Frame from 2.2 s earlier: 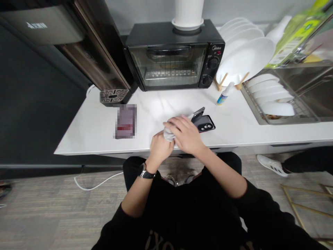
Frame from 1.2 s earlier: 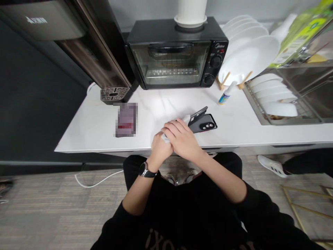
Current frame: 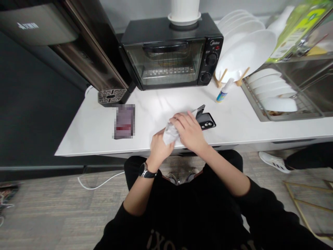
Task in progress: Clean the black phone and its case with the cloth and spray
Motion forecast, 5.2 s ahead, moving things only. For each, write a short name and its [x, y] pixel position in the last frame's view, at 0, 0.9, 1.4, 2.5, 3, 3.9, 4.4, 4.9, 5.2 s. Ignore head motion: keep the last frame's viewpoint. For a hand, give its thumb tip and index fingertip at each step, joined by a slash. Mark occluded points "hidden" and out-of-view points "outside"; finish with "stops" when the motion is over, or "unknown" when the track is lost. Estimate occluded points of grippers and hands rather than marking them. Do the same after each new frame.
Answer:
light grey cloth: [172, 131] [187, 122] [190, 118] [190, 115] [191, 114] [174, 128] [194, 111] [193, 113] [172, 131]
left hand: [173, 136]/[172, 134] [176, 132]/[174, 126] [177, 132]/[174, 124] [177, 132]/[174, 125] [178, 132]/[174, 126] [176, 135]/[174, 130] [178, 132]/[176, 124] [178, 133]/[176, 126] [176, 134]/[174, 133]
right hand: [180, 127]/[171, 122] [185, 112]/[181, 117] [192, 105]/[189, 114] [191, 105]/[189, 115] [193, 104]/[191, 114] [177, 118]/[175, 124] [197, 103]/[192, 112] [194, 103]/[192, 115] [172, 121]/[174, 126]

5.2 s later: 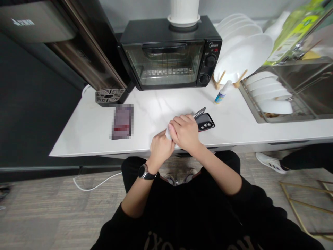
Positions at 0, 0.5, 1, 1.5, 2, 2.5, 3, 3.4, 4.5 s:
black phone: [190, 119] [189, 118] [188, 119] [189, 120] [188, 119] [193, 121] [195, 125] [192, 124] [191, 120]
light grey cloth: [171, 132] [174, 128] [185, 119] [195, 113] [188, 117] [177, 133] [171, 142] [187, 126] [195, 113]
left hand: [174, 135]/[172, 134] [173, 135]/[172, 132] [175, 133]/[173, 129] [177, 133]/[174, 126] [176, 134]/[173, 127] [175, 136]/[177, 134] [173, 138]/[176, 137] [176, 137]/[179, 131] [178, 134]/[177, 130]
right hand: [170, 122]/[173, 127] [175, 118]/[175, 125] [186, 112]/[181, 115] [197, 103]/[190, 109] [191, 108]/[186, 115] [179, 125]/[175, 127] [172, 136]/[166, 131] [191, 117]/[182, 118] [200, 105]/[191, 111]

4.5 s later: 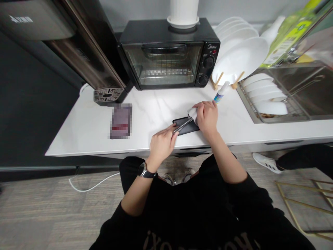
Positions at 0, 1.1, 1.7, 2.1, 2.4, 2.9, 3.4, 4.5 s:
black phone: [189, 121] [189, 120] [188, 120] [188, 118] [189, 121] [192, 126] [193, 124] [192, 108]
light grey cloth: [194, 113] [190, 113] [189, 116] [165, 134] [191, 115] [195, 121] [183, 129] [200, 112]
left hand: [177, 134]/[176, 130] [177, 134]/[175, 130] [177, 134]/[175, 130] [173, 136]/[171, 137] [178, 134]/[177, 128] [178, 136]/[183, 129] [176, 138]/[180, 131] [189, 117]/[191, 107]
right hand: [199, 105]/[190, 112] [194, 103]/[192, 114] [192, 105]/[190, 115] [163, 129]/[166, 130] [195, 107]/[190, 114] [201, 110]/[194, 117] [189, 119]/[183, 122] [208, 100]/[188, 105]

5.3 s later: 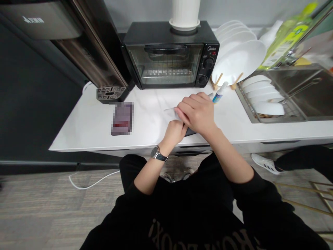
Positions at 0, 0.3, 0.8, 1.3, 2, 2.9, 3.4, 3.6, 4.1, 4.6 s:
light grey cloth: [176, 113] [193, 104] [186, 105] [182, 108] [179, 108] [187, 115] [183, 117] [178, 109] [178, 113] [185, 115]
left hand: [188, 122]/[187, 124] [190, 121]/[188, 117] [189, 120]/[188, 118] [187, 122]/[188, 121] [189, 121]/[187, 122] stops
right hand: [174, 107]/[180, 113] [199, 88]/[193, 104] [191, 82]/[187, 99] [182, 95]/[182, 104] [185, 88]/[182, 100] [197, 98]/[186, 105] [188, 104]/[186, 110] [184, 93]/[183, 103] [182, 91]/[182, 103] [191, 101]/[190, 114]

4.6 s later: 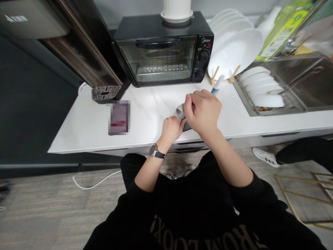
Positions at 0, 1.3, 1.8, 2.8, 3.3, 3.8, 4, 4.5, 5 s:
black phone: hidden [194, 114] [195, 114] [196, 114] [197, 111] [199, 111] [198, 112] [199, 110] [200, 108]
light grey cloth: [181, 111] [202, 109] hidden hidden hidden hidden hidden hidden hidden
left hand: [183, 119]/[183, 119] [188, 120]/[188, 119] [188, 120]/[191, 117] [189, 120]/[191, 117] [187, 120]/[189, 119] [183, 121]/[186, 119] [189, 119]/[191, 116] unknown
right hand: [185, 96]/[186, 110] [207, 100]/[199, 107] [199, 105]/[194, 107] [200, 106]/[198, 100] [192, 110]/[188, 102] [174, 126]/[168, 111] [201, 106]/[200, 88] [172, 119]/[167, 114] [180, 112]/[176, 112]

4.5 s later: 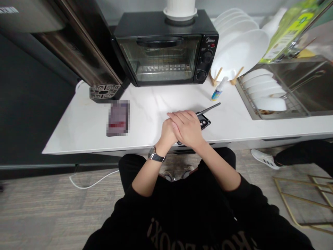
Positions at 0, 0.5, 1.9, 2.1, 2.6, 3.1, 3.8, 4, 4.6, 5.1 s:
black phone: [202, 112] [202, 110] [201, 113] [202, 111] [199, 113] [200, 114] [193, 119] [193, 115] [187, 116] [184, 117]
right hand: [174, 121]/[169, 115] [182, 114]/[178, 114] [184, 115]/[178, 113] [182, 116]/[178, 112] [200, 100]/[194, 108] [205, 99]/[198, 105] [215, 96]/[194, 107] [211, 101]/[192, 105] [170, 111]/[173, 112] [171, 101]/[176, 108]

